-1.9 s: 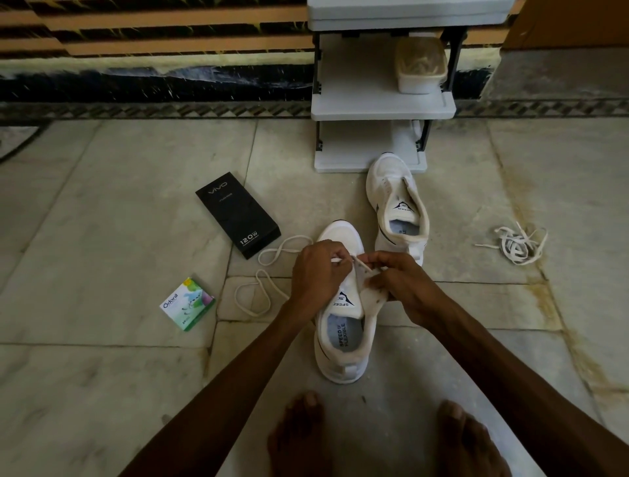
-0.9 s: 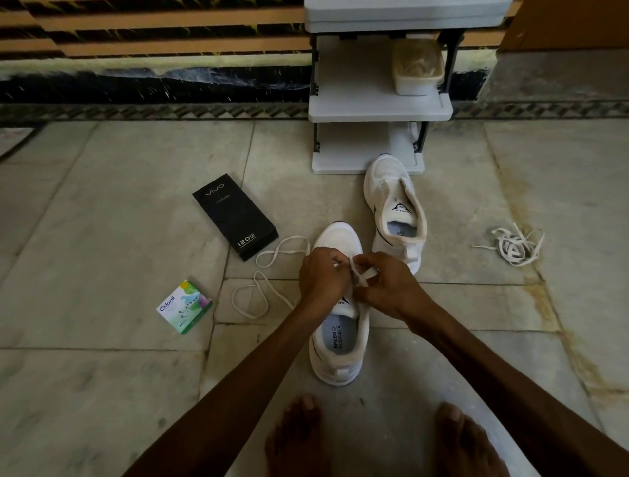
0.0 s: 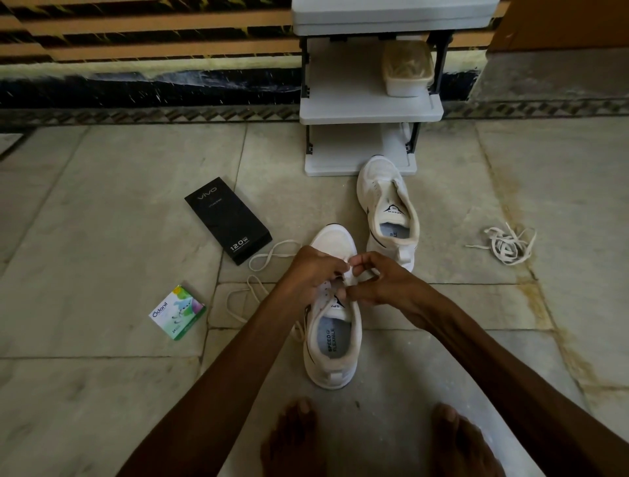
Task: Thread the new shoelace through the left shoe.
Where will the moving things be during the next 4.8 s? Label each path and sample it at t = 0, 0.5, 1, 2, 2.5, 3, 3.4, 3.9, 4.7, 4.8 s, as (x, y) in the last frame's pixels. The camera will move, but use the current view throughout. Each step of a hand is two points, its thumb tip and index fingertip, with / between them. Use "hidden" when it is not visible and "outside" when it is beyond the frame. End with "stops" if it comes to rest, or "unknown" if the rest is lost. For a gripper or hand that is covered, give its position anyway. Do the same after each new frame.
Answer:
white shoelace: (255, 276) (255, 276) (254, 277) (346, 241) (255, 287) (357, 207) (350, 193) (348, 171) (342, 171) (343, 130)
left hand: (347, 267)/(338, 269) (343, 265)/(331, 270) (342, 269)/(340, 263) (345, 279)/(341, 231) (338, 272)/(336, 250) (341, 262)/(335, 242) (336, 261)/(337, 241) (339, 265)/(335, 242) (312, 150)/(336, 155) (308, 103)/(334, 109)
right hand: (340, 292)/(348, 263) (355, 266)/(351, 268) (391, 191)/(376, 184) (362, 191)/(362, 195) (347, 260)/(355, 262) (364, 174)/(358, 188) (361, 157)/(363, 171) (365, 148)/(361, 155) (358, 143)/(361, 154) (365, 94)/(361, 112)

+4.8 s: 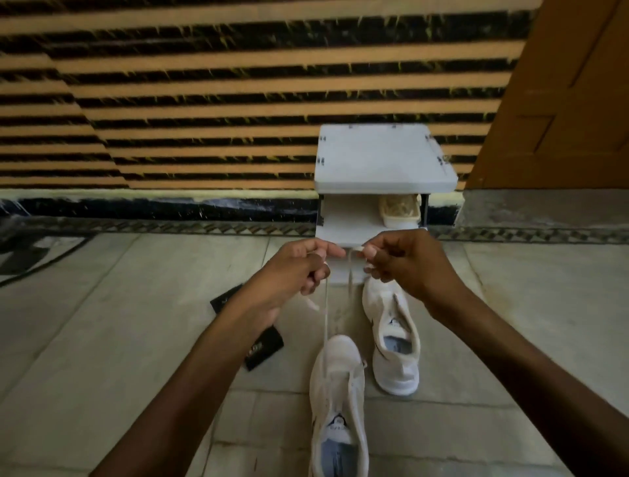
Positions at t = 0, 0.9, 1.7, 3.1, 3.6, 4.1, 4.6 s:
white shoelace: (349, 270) (385, 97) (312, 257) (313, 356) (318, 333) (380, 112) outside
left hand: (324, 252)/(343, 255) (302, 27)/outside (325, 212)/(327, 218) (286, 341)/(284, 338) (326, 309)/(326, 311) outside outside
right hand: (364, 248)/(362, 259) outside (352, 228)/(353, 242) (356, 396)/(355, 384) (345, 311)/(345, 311) (385, 10)/(378, 24) outside

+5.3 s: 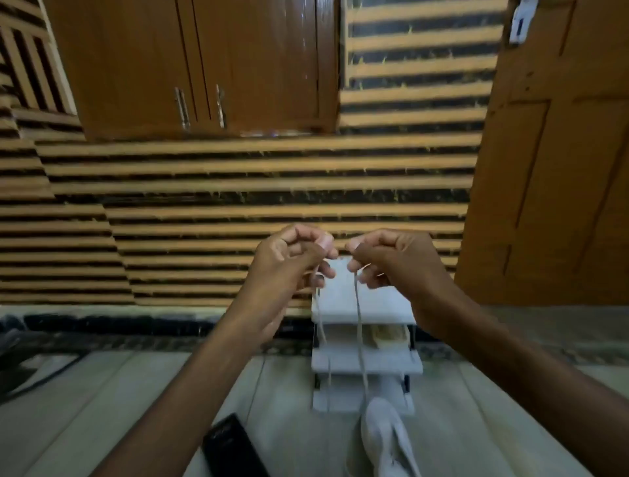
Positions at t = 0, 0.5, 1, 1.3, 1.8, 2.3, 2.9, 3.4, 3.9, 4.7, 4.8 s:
white shoelace: (359, 315) (341, 467) outside outside outside outside outside outside (363, 460) outside outside
left hand: (329, 244)/(330, 244) outside outside outside outside outside outside outside outside outside outside
right hand: (354, 246)/(349, 250) outside outside outside outside (386, 403)/(378, 408) outside outside (368, 405)/(372, 415) outside outside

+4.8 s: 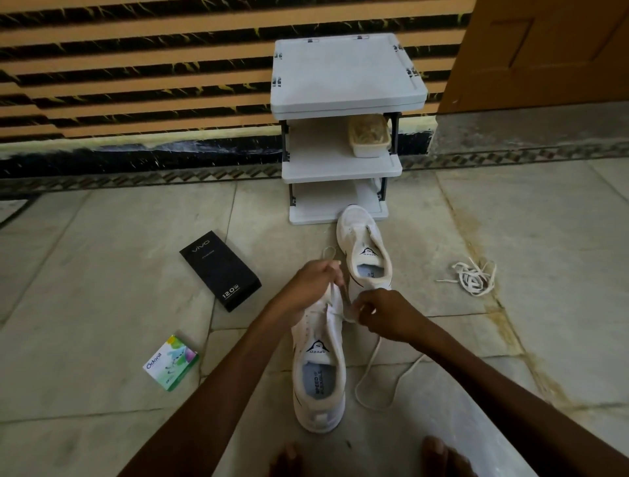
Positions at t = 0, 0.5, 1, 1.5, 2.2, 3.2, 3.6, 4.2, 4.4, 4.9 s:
white shoelace: (372, 354) (332, 258) (338, 308) (362, 319) (364, 362) (362, 364) stops
left hand: (337, 269)/(347, 281) (267, 177)/(280, 185) (242, 206)/(253, 208) (324, 266)/(330, 273) (314, 321)/(301, 317) (296, 318)/(301, 313) stops
right hand: (360, 314)/(355, 313) (324, 186)/(312, 218) (385, 353)/(386, 350) (326, 241)/(324, 244) (335, 312)/(325, 317) (308, 309)/(310, 308) (307, 309)/(314, 311) (308, 314)/(309, 317) (302, 312)/(307, 317) (306, 315)/(307, 321)

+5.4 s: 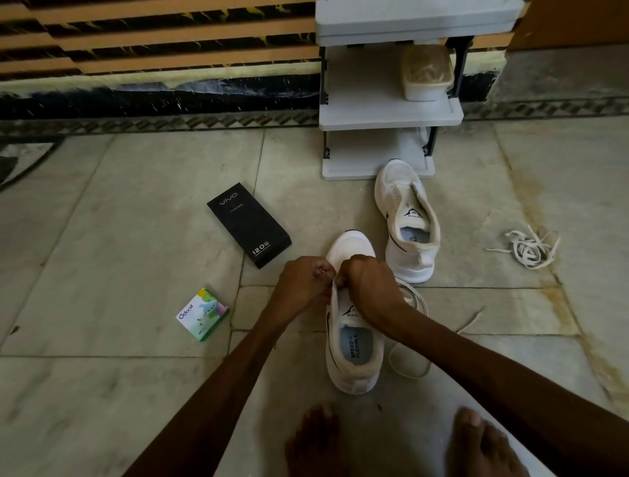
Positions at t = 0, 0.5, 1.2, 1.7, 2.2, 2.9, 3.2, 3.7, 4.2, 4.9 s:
white sneaker: (352, 314) (352, 314) (352, 314) (353, 314) (353, 314) (354, 314) (354, 314) (355, 315) (355, 314) (346, 286)
white shoelace: (411, 300) (398, 335) (311, 258) (333, 272) (334, 269) (319, 226) (323, 223) (345, 273) (355, 275) (396, 324)
left hand: (332, 273)/(332, 280) (335, 271)/(334, 274) (267, 233)/(268, 238) (331, 268)/(329, 281) (335, 264)/(319, 277) (289, 185)/(294, 203) (297, 180)/(307, 198) (321, 257)/(331, 254) (336, 268)/(353, 266) (336, 233)/(327, 202)
right hand: (344, 278)/(337, 275) (347, 275)/(343, 279) (347, 284)/(337, 265) (345, 284)/(340, 265) (345, 287)/(342, 268) (344, 284)/(342, 261) (344, 286)/(344, 262) (357, 286)/(366, 279) (369, 283)/(369, 282) (330, 249)/(332, 249)

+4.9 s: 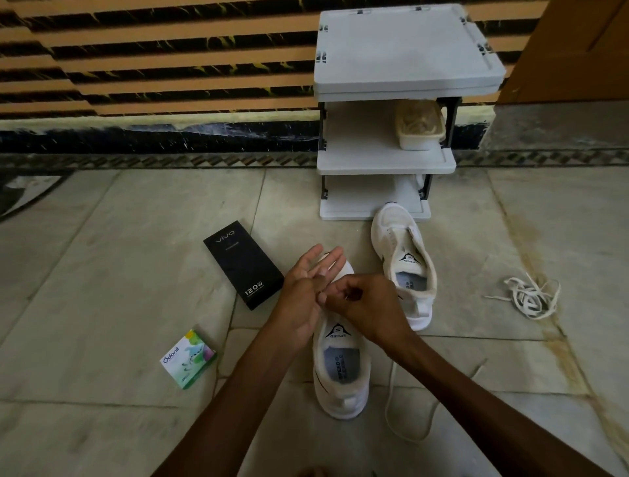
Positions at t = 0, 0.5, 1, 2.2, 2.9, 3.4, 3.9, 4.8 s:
white shoelace: (391, 379) (387, 386) (385, 387) (352, 300) (389, 390) (358, 285) (378, 319) (392, 353)
left hand: (330, 277)/(321, 245) (323, 277)/(318, 247) (319, 285)/(323, 287) (344, 297)/(332, 277) (348, 298)/(334, 279) (349, 307)/(339, 281) (345, 310)/(345, 285) (334, 313)/(334, 283)
right hand: (323, 295)/(325, 294) (324, 292)/(323, 298) (324, 298)/(327, 298) (361, 304)/(353, 305) (354, 303)/(351, 306) (401, 200)/(395, 202) (361, 277)/(357, 285) (356, 295)/(354, 302)

